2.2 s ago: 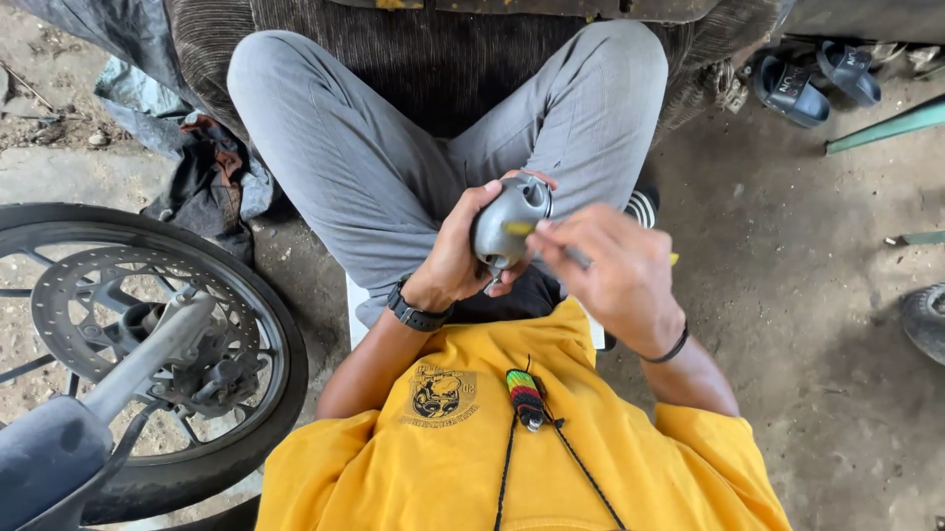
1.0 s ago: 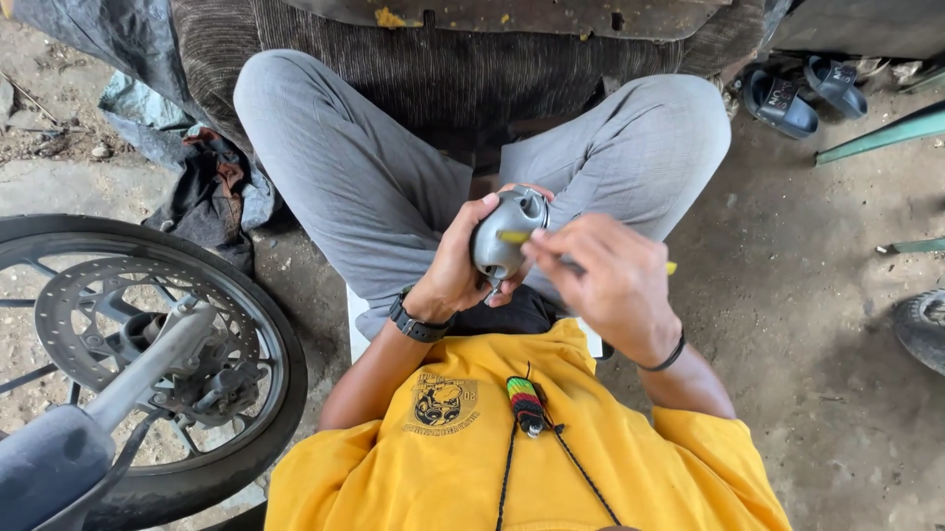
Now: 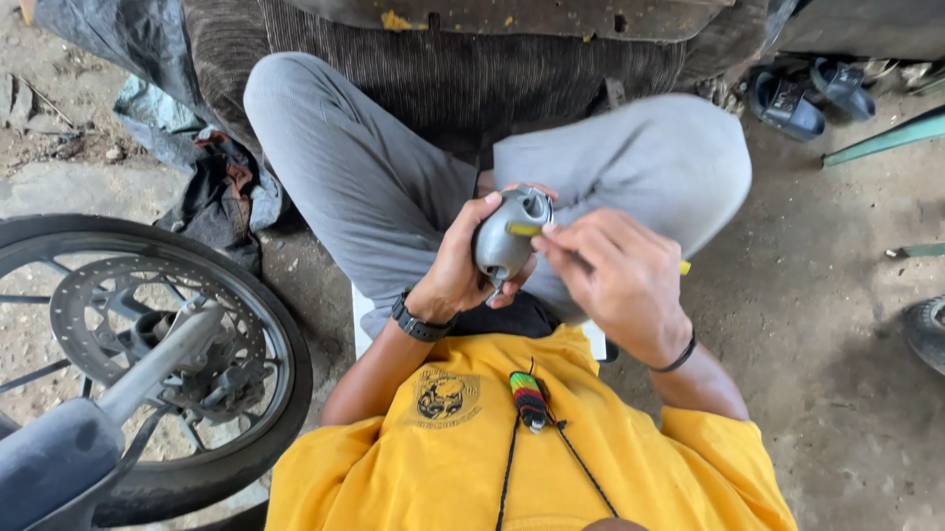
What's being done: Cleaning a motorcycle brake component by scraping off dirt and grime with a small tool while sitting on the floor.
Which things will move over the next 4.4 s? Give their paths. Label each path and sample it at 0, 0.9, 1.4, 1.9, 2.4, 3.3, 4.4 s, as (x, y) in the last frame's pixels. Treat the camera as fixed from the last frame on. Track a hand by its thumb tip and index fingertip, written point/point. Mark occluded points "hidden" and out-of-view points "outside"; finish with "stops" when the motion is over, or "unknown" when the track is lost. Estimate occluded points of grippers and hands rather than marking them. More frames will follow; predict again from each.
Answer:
yellow toothbrush: (533, 232) (525, 242) (536, 233) (540, 239) (526, 247) (537, 228) (522, 247)
left hand: (489, 187)/(522, 174) (493, 185)/(542, 198) (493, 185)/(539, 195) (506, 187)/(546, 184) (509, 186)/(545, 183) (498, 183)/(536, 174) (494, 183)/(540, 168)
right hand: (543, 234)/(558, 241) (533, 250)/(545, 252) (542, 239)/(553, 239) (547, 243)/(556, 245) (534, 253)/(539, 248) (548, 232)/(553, 234) (530, 248)/(544, 257)

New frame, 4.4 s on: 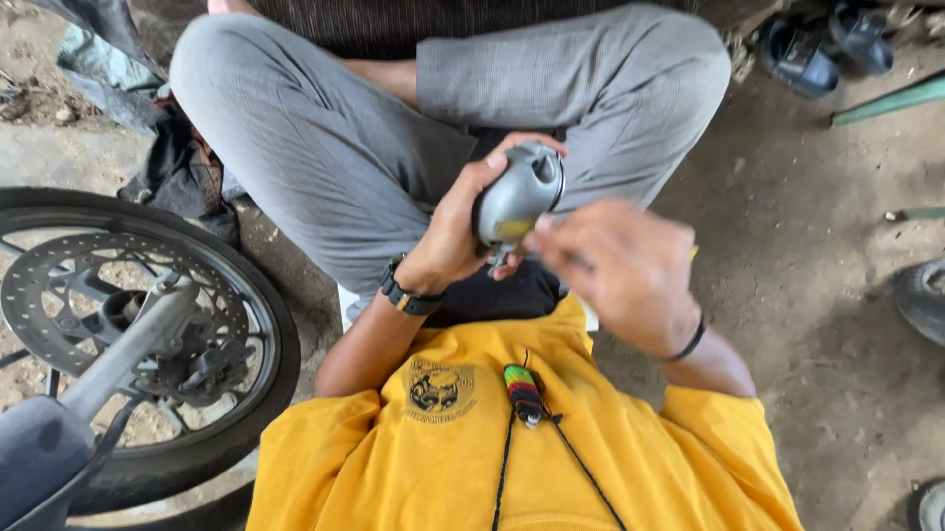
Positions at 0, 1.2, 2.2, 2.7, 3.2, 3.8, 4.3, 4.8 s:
yellow toothbrush: (526, 229) (516, 227) (530, 206) (524, 213) (523, 211) (527, 203) stops
left hand: (493, 152)/(545, 133) (475, 146)/(537, 126) stops
right hand: (534, 230)/(550, 240) (533, 232)/(542, 234) (541, 213)/(554, 221) (533, 217)/(548, 224) (529, 214)/(546, 221) (534, 205)/(552, 215) (537, 211)/(553, 215) (543, 206)/(559, 214)

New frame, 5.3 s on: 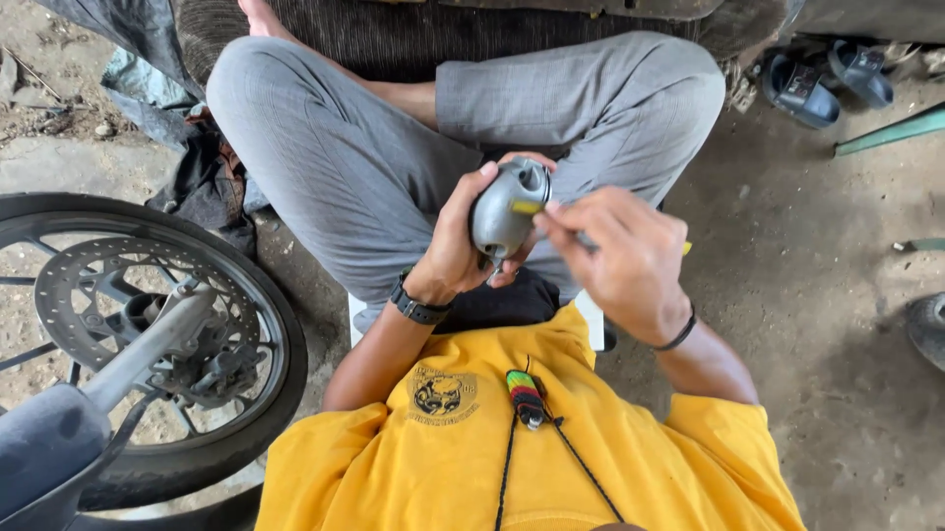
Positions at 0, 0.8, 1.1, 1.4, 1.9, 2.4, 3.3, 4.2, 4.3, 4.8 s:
yellow toothbrush: (534, 208) (522, 233) (504, 252) (502, 256) (506, 256) (506, 256) (521, 233) (526, 232) (528, 227) (560, 199)
left hand: (485, 159)/(537, 151) (485, 159)/(534, 151) (481, 161)/(536, 154) (480, 161)/(535, 154) (481, 162)/(537, 152) (483, 160)/(536, 154) (485, 156)/(528, 148) (484, 164)/(532, 154) (486, 167)/(532, 156) (498, 165)/(553, 170)
right hand: (545, 214)/(559, 219) (535, 236)/(546, 244) (521, 247)/(533, 250) (514, 257)/(523, 259) (518, 259)/(528, 259) (517, 255)/(527, 257) (537, 235)/(552, 240) (541, 222)/(545, 230) (537, 222)/(550, 222) (528, 209)/(557, 191)

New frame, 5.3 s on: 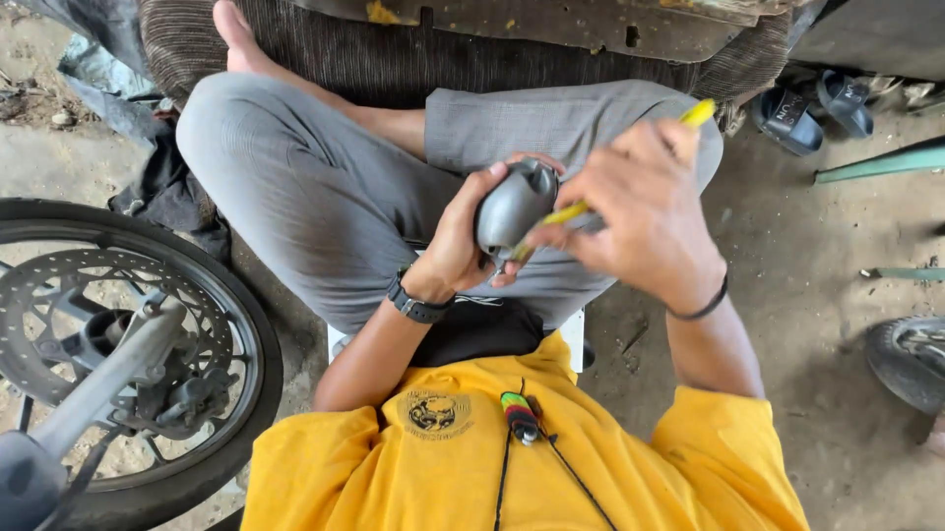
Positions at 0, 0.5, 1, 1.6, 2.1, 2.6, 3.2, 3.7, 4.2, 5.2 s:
grey metal brake component: (514, 211) (513, 227) (517, 248) (518, 246) (516, 246) (511, 244) (509, 241) (508, 239) (509, 238) (502, 235)
yellow toothbrush: (569, 212) (556, 242) (560, 264) (561, 255) (553, 268) (549, 267) (565, 237) (569, 215) (570, 213) (546, 248)
left hand: (497, 167)/(549, 166) (495, 187)/(548, 186) (506, 209)/(559, 208) (510, 205)/(563, 207) (503, 206)/(554, 206) (496, 205)/(549, 202) (495, 204)/(547, 202) (493, 203)/(539, 191) (495, 204)/(541, 191) (482, 201)/(537, 193)
right hand: (516, 233)/(572, 205) (502, 263)/(558, 236) (504, 284)/(564, 253) (514, 284)/(555, 244) (503, 285)/(550, 257) (499, 279)/(549, 261) (509, 254)/(559, 234) (509, 242)/(560, 212) (508, 234)/(566, 211) (495, 282)/(532, 253)

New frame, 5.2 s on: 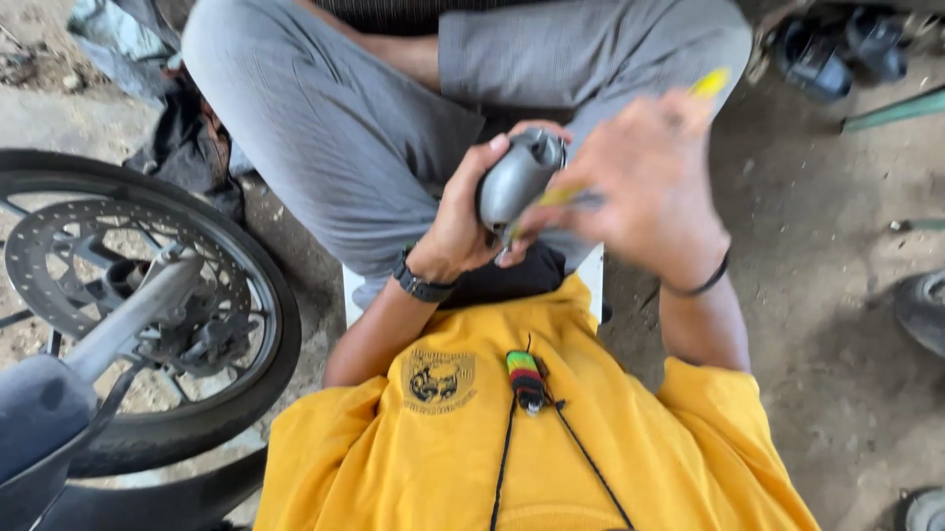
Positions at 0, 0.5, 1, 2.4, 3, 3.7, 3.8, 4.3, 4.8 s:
grey metal brake component: (518, 180) (505, 176) (484, 167) (514, 173) (513, 173) (506, 174) stops
yellow toothbrush: (567, 193) (606, 160) (565, 165) (539, 173) (537, 184) (532, 186) (548, 165) (530, 173) (524, 188)
left hand: (498, 141)/(558, 134) (466, 135)/(546, 119) (459, 123)/(522, 78) (479, 129)/(523, 110) (481, 132)/(525, 117) (470, 136)/(511, 114) (470, 138)/(510, 116) (463, 138)/(504, 115) (468, 134)/(513, 118)
right hand: (510, 229)/(551, 199) (555, 172)/(591, 154) (524, 177)/(549, 149) (539, 164)/(566, 169) (527, 178)/(561, 181) (530, 166)/(565, 172) (539, 151)/(577, 158) (528, 161)/(560, 168) (529, 184)/(550, 187)

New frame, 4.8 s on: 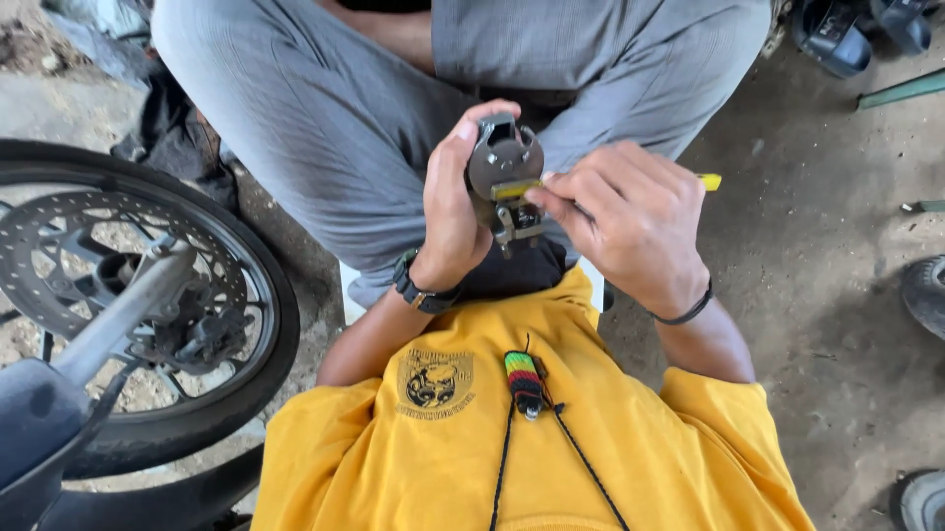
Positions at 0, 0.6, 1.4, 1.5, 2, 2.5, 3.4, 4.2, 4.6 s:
yellow toothbrush: (526, 189) (538, 167) (523, 182) (541, 158) (588, 143) (547, 131) (550, 147) (545, 152) (543, 153)
left hand: (466, 130)/(515, 112) (465, 127)/(511, 105) (460, 124)/(510, 104) (459, 126)/(509, 104) (459, 120)/(514, 105) (459, 123)/(500, 96) (461, 127)/(513, 109) (457, 137)/(509, 105) (451, 140)/(505, 105)
right hand: (532, 184)/(554, 188) (540, 164)/(566, 162) (523, 176)/(552, 180) (533, 155)/(573, 155) (551, 137)/(575, 129) (479, 177)/(539, 110) (473, 193)/(530, 117) stops

